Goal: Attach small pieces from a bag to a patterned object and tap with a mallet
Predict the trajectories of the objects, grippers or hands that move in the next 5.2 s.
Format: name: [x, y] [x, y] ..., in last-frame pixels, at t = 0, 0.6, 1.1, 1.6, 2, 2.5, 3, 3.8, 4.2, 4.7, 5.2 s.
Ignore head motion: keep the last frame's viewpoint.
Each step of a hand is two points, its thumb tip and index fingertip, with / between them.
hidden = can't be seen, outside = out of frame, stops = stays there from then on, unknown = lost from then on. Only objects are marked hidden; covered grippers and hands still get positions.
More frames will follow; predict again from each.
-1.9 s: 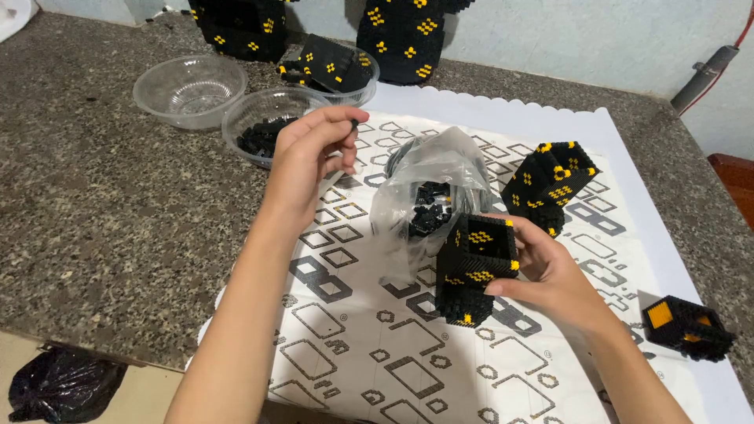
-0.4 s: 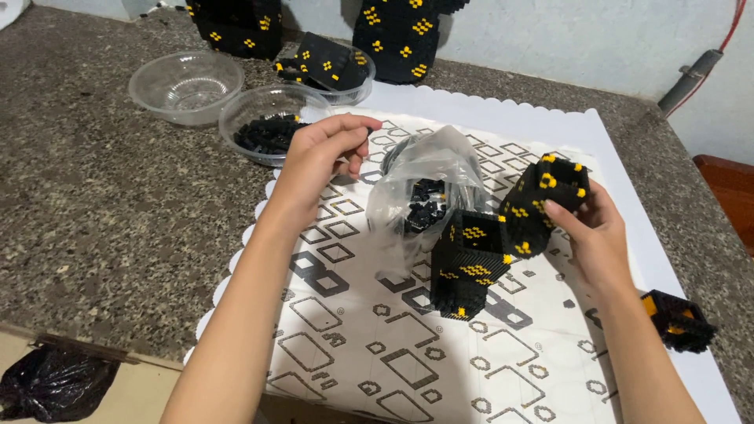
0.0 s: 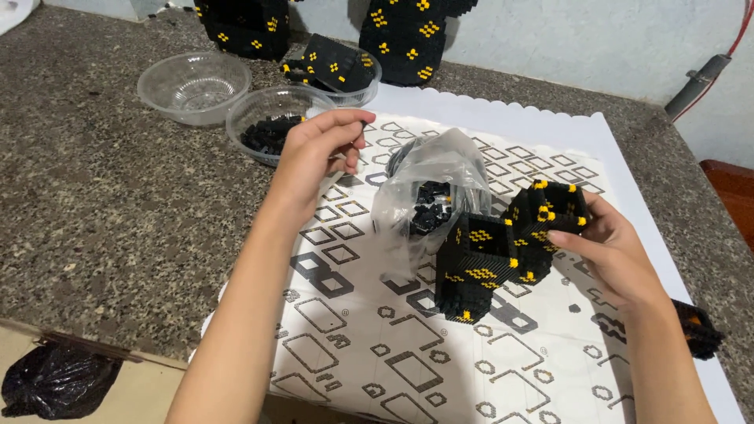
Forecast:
black and yellow hollow brick leg: [474, 266] [474, 266] [474, 266] [474, 266] [474, 266] [466, 267] [463, 267] [464, 272] [462, 277] [458, 268] [468, 271]
tiny black brick: [363, 125] [372, 130] [376, 134] [383, 137] [420, 172] [429, 177] [456, 205] hidden hidden hidden hidden
left hand: [361, 131]/[374, 121] [369, 135]/[383, 128] [373, 138]/[387, 131] [378, 143]/[395, 132] [411, 175]/[423, 165] [421, 177]/[437, 167] [449, 211]/[462, 198] [491, 251]/[511, 264] [475, 231]/[489, 230] [377, 158]/[381, 171] [479, 256]/[483, 241]
right hand: [552, 237]/[558, 201] [546, 242]/[550, 200] [541, 251]/[553, 198] [540, 246]/[560, 185] [498, 272]/[515, 227] [479, 273]/[485, 218] [465, 285]/[481, 206] [476, 286]/[479, 215] [464, 291]/[481, 219] [461, 288]/[470, 217] [472, 286]/[489, 215]

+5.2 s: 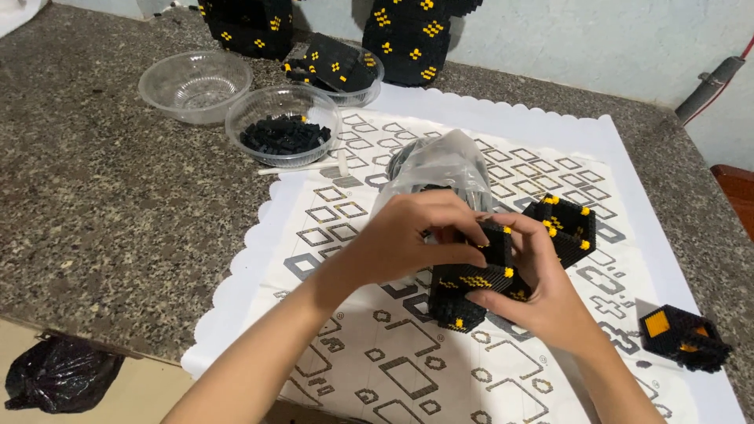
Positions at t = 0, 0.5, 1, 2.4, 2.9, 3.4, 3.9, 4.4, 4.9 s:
black and yellow hollow brick leg: [471, 276] [474, 275] [472, 276] [488, 295] [490, 295] [490, 295] [486, 293] [492, 296] [494, 295]
small white mallet: [309, 168] [309, 168] [309, 168] [267, 193] [335, 207] [509, 244] [487, 259] [472, 280] [514, 259]
left hand: [481, 262]/[485, 247] [457, 269]/[476, 246] [462, 267]/[471, 256] [328, 200]/[331, 176] [339, 243]/[346, 224] [474, 251]/[510, 220] [431, 280]/[439, 275] [415, 312]/[474, 267] [440, 286]/[507, 256]
right hand: [474, 291]/[492, 220] [478, 283]/[488, 223] [476, 283]/[488, 224] [488, 303]/[481, 252] [485, 305]/[483, 251] [484, 308]/[505, 219] [482, 308]/[497, 222] [489, 303]/[494, 234] [493, 306]/[497, 235]

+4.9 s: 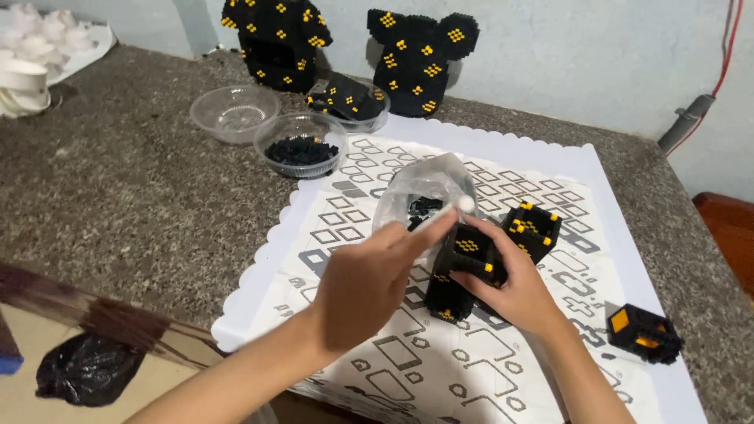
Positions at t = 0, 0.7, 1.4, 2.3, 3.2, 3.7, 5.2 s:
small white mallet: [450, 212] [430, 236] [303, 218] stops
left hand: [405, 240]/[449, 214] [403, 251]/[423, 251] [378, 220]/[398, 241] [331, 143]/[339, 128] [439, 210]/[440, 194] [425, 195]/[434, 190] [364, 198]/[363, 188]

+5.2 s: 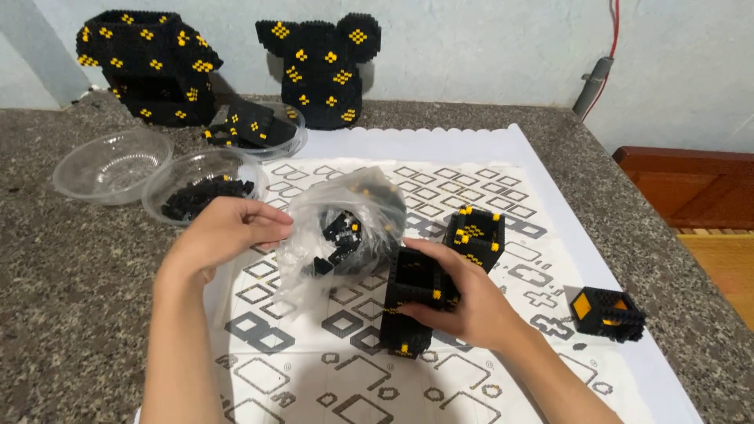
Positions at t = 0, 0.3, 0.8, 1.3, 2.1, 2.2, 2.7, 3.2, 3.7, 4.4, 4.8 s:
black and yellow hollow brick leg: [415, 300] [413, 298] [416, 295] [415, 296] [405, 294] [401, 298] [406, 288] [408, 282] [417, 290] [427, 289] [430, 287]
clear plastic bag of small bricks: [344, 231] [347, 228] [354, 226] [350, 225] [317, 228] stops
tiny yellow brick: [355, 227] [355, 227] [355, 227] hidden hidden hidden hidden [396, 240] [406, 247] [425, 259] [428, 258]
left hand: [289, 236]/[288, 222] [345, 235]/[348, 218] [338, 236]/[354, 218] [363, 232]/[364, 232] [375, 215]/[379, 220] [386, 223]/[394, 219] [387, 241]/[398, 234] [393, 245]/[403, 238] [407, 265]/[413, 254] [417, 259]/[415, 259] [418, 260]/[418, 262]
right hand: [408, 311]/[407, 240] [408, 312]/[407, 237] [402, 306]/[407, 240] [404, 302]/[407, 245] [415, 303]/[413, 230] [407, 323]/[410, 225] [385, 331]/[424, 241] [396, 313]/[406, 244] [397, 318]/[425, 246] [397, 312]/[440, 239] [398, 310]/[442, 237]

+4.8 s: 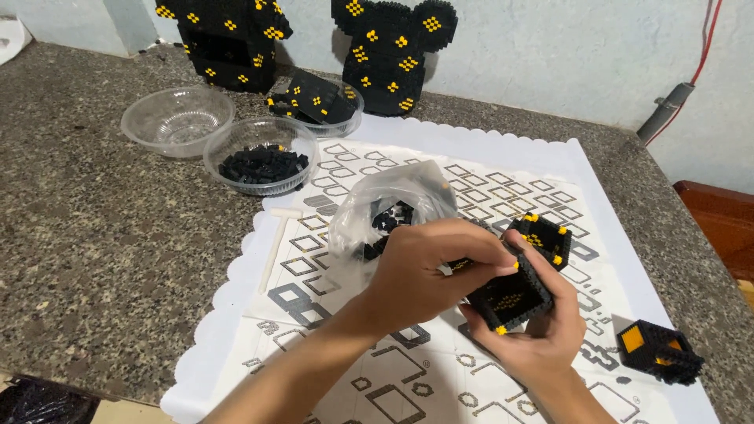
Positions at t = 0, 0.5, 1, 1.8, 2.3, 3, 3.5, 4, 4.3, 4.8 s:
black and yellow hollow brick leg: [503, 294] [505, 294] [505, 293] [481, 297] [505, 295] [506, 295] [507, 296] [507, 296] stops
left hand: [506, 264]/[506, 267] [506, 265]/[505, 268] [503, 279]/[506, 267] [460, 265]/[468, 266] [494, 272]/[486, 280] [498, 274]/[497, 278] [499, 278]/[501, 276] [500, 278]/[500, 275] [494, 274]/[497, 275] [478, 267]/[474, 286]
right hand: [462, 312]/[526, 245] [463, 309]/[528, 248] [464, 306]/[526, 251] [449, 318]/[486, 256] [464, 309]/[522, 249] [463, 302]/[528, 256] [464, 303]/[529, 258] [465, 306]/[527, 259] [462, 309]/[524, 258] [450, 314]/[515, 259]

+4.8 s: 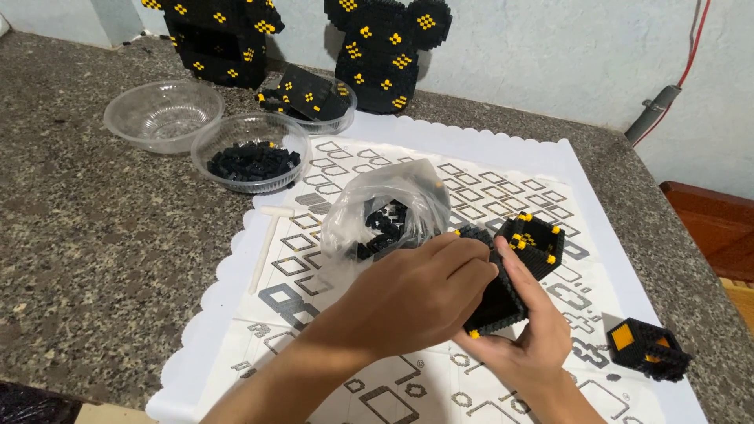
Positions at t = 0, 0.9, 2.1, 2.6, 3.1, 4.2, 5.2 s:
black and yellow hollow brick leg: [495, 297] [490, 296] [473, 285] [465, 291] [468, 296] [463, 317] [466, 322]
left hand: [472, 269]/[469, 288] [474, 257]/[485, 257] [444, 254]/[459, 262] [457, 245]/[454, 263] [454, 241]/[449, 268] [461, 269]/[459, 280] [453, 278]/[447, 292]
right hand: [443, 316]/[510, 260] [458, 313]/[502, 245] [443, 310]/[472, 247] unknown

